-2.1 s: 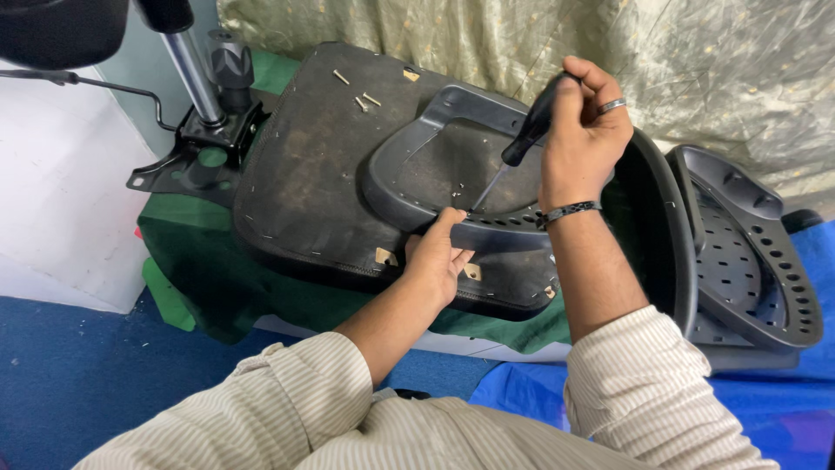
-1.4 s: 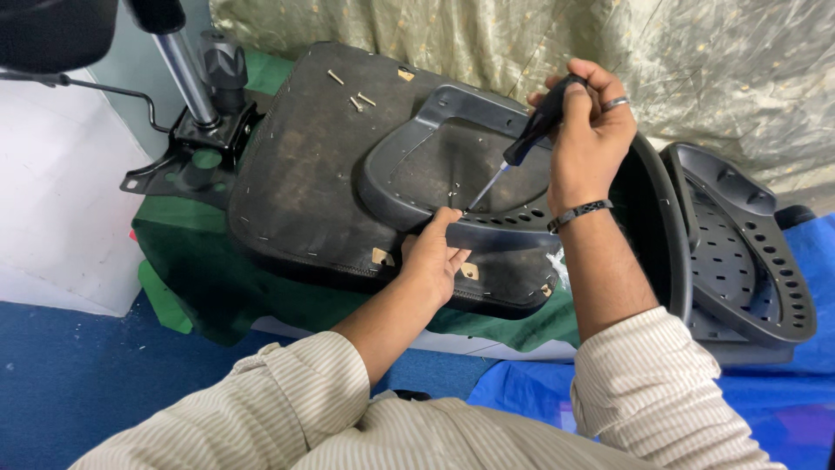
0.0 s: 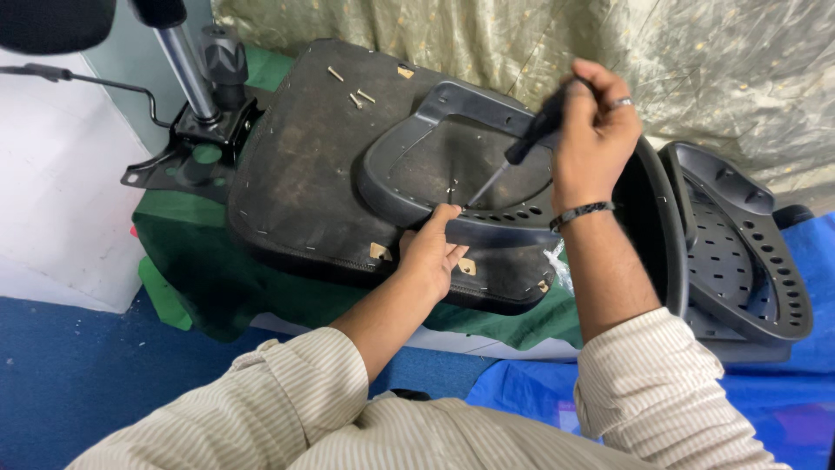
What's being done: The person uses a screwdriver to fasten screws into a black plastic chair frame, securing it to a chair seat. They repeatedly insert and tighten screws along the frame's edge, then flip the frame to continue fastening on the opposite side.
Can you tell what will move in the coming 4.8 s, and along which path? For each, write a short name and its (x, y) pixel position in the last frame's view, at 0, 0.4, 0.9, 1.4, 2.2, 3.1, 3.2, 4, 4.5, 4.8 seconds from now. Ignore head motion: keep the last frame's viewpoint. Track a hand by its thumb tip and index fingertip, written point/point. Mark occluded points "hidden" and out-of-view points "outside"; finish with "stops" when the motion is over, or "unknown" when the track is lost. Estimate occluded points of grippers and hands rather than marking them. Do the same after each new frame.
black-handled screwdriver: (526, 142) (534, 143) (571, 111) (490, 192) (485, 171) (509, 217) (506, 218) (506, 162) (574, 216) (549, 237)
black plastic armrest frame: (417, 214) (418, 213) (418, 213) (417, 212) (423, 214) (427, 215) (427, 211) (422, 191) (422, 190) (402, 169)
small metal screw: (465, 208) (465, 207) (464, 208) (463, 204) (464, 186) hidden hidden hidden hidden hidden
left hand: (458, 208)/(441, 221) (455, 206)/(440, 219) (457, 206)/(442, 218) (459, 205)/(444, 216) (459, 208)/(452, 216) (455, 208)/(453, 215) (455, 207)/(454, 211) (474, 223)/(467, 218) (467, 220)/(458, 213) (435, 188)/(428, 182)
right hand: (578, 88)/(577, 73) (583, 91)/(590, 63) (609, 64)/(636, 33) (463, 205)/(485, 195) (474, 184)/(475, 179) (488, 258)/(495, 212) (481, 255)/(492, 215) (469, 169)/(488, 160) (538, 248)/(553, 229) (534, 256)/(536, 234)

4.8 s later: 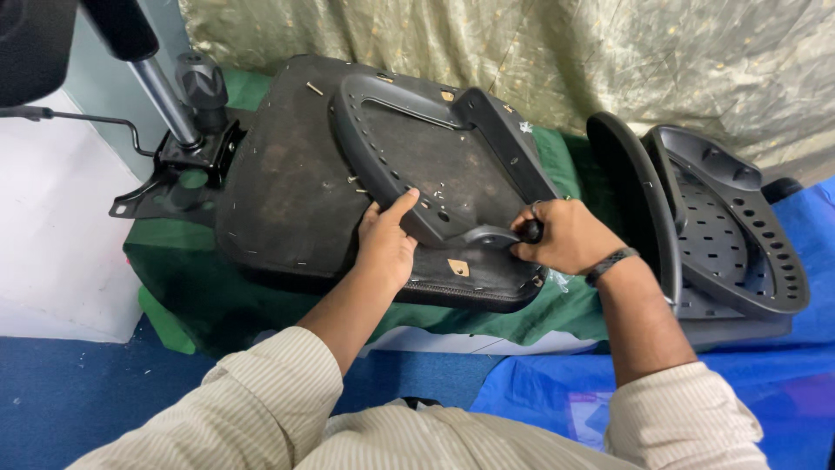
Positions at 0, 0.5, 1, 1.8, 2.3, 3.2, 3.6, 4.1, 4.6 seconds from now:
black-handled screwdriver: (531, 231) (512, 221) (519, 160) (495, 137) (495, 143) (509, 154) (503, 146) (494, 141) (475, 135)
left hand: (413, 193)/(407, 187) (416, 201)/(418, 198) (424, 217)/(418, 209) stops
right hand: (517, 252)/(518, 229) (493, 245)/(497, 231) (526, 110)/(555, 92) (495, 129)/(553, 68) (495, 138)/(541, 81) (509, 133)/(571, 114) (504, 139)/(549, 90) (501, 145)/(526, 86) (492, 111)/(502, 66)

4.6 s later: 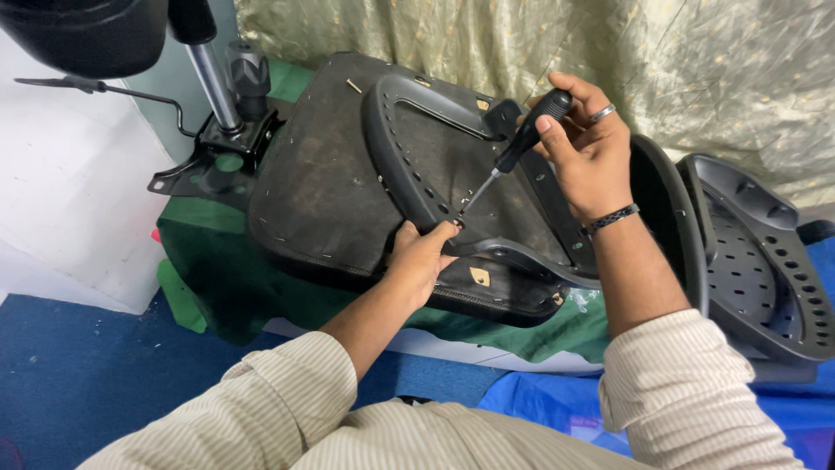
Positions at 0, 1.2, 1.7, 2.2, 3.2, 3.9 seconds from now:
right hand: (538, 124)/(553, 80) (563, 103)/(567, 89) (552, 101)/(555, 87) (572, 99)/(564, 91) (579, 89)/(554, 86) (540, 89)/(548, 83)

